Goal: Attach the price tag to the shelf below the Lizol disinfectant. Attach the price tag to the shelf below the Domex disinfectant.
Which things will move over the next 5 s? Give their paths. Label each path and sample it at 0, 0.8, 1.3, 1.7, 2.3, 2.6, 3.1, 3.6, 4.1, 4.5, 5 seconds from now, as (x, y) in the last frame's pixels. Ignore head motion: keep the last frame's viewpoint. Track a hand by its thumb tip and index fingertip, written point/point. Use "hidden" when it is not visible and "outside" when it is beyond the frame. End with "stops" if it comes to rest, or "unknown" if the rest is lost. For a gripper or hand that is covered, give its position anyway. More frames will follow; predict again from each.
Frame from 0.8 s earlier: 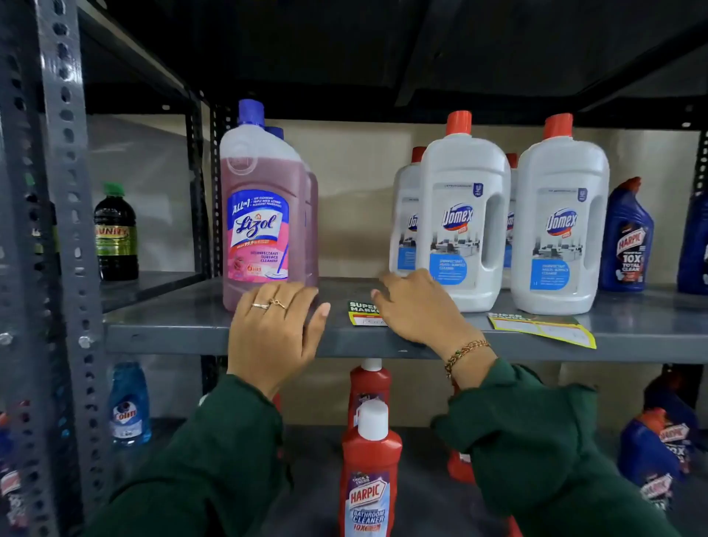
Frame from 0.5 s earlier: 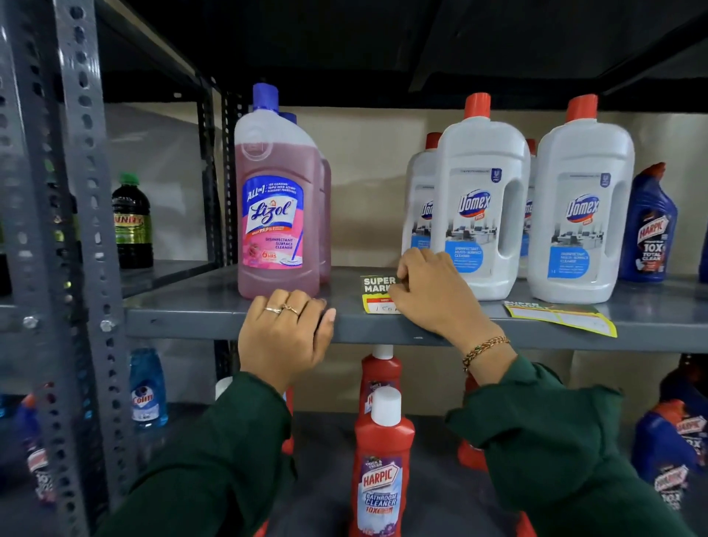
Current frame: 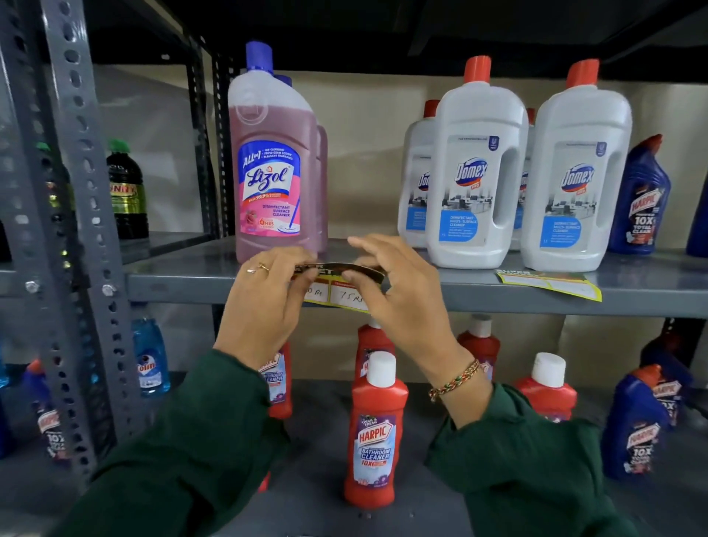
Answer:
yellow price tag marked 150 / 75: (337, 288) (281, 326) (278, 308) stops
yellow price tag marked 200 / 160: (550, 283) (550, 283) (550, 283) (550, 283) (550, 283) (530, 278) (564, 300) (552, 339) (544, 318) (538, 311) (536, 315)
left hand: (313, 265)/(307, 251) (270, 302)/(264, 303) (264, 276)/(264, 268) (267, 268)/(269, 271) (239, 243)/(245, 207) (493, 262)/(477, 275) (558, 269)/(531, 260) (561, 300)/(546, 311) (549, 282)/(542, 291) (551, 278)/(534, 278) (528, 277)/(524, 271)
right hand: (353, 270)/(354, 242) (298, 296)/(309, 300) (297, 278)/(313, 271) (299, 275)/(332, 261) (422, 254)/(413, 232) (554, 274)/(553, 266) (576, 284)/(586, 272) (583, 308)/(585, 309) (587, 290)/(593, 300) (581, 289)/(592, 286) (602, 287)/(602, 285)

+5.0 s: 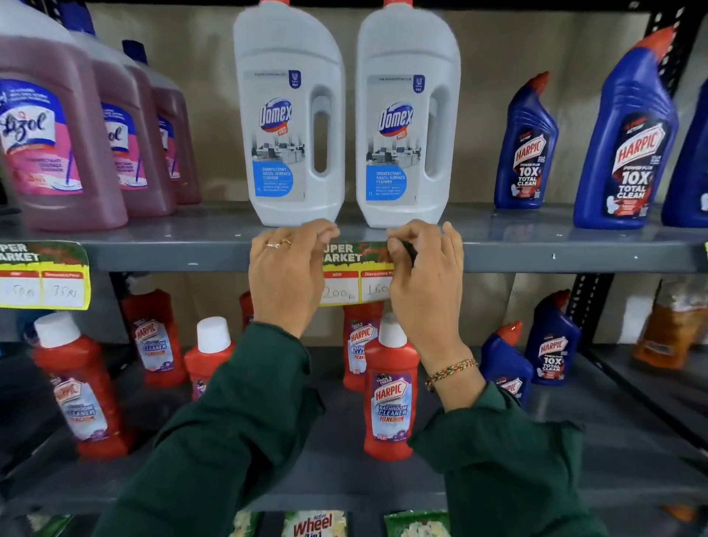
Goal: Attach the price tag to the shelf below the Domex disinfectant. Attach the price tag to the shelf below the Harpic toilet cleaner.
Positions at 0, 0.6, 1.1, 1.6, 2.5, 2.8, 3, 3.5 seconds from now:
yellow price tag marked 200 / 160: (358, 273) (319, 272) stops
yellow price tag marked 120 / 100: outside outside (706, 264) outside (692, 291) (695, 273) (692, 273) (688, 271)
left hand: (318, 232)/(325, 226) (413, 201)/(405, 175) (643, 245)/(621, 235) outside/(699, 207) (692, 262)/(692, 262) (699, 249)/(688, 251) (693, 248)/(683, 243) outside/(662, 236)
right hand: (399, 240)/(399, 238) (535, 250)/(516, 223) outside outside outside outside outside outside

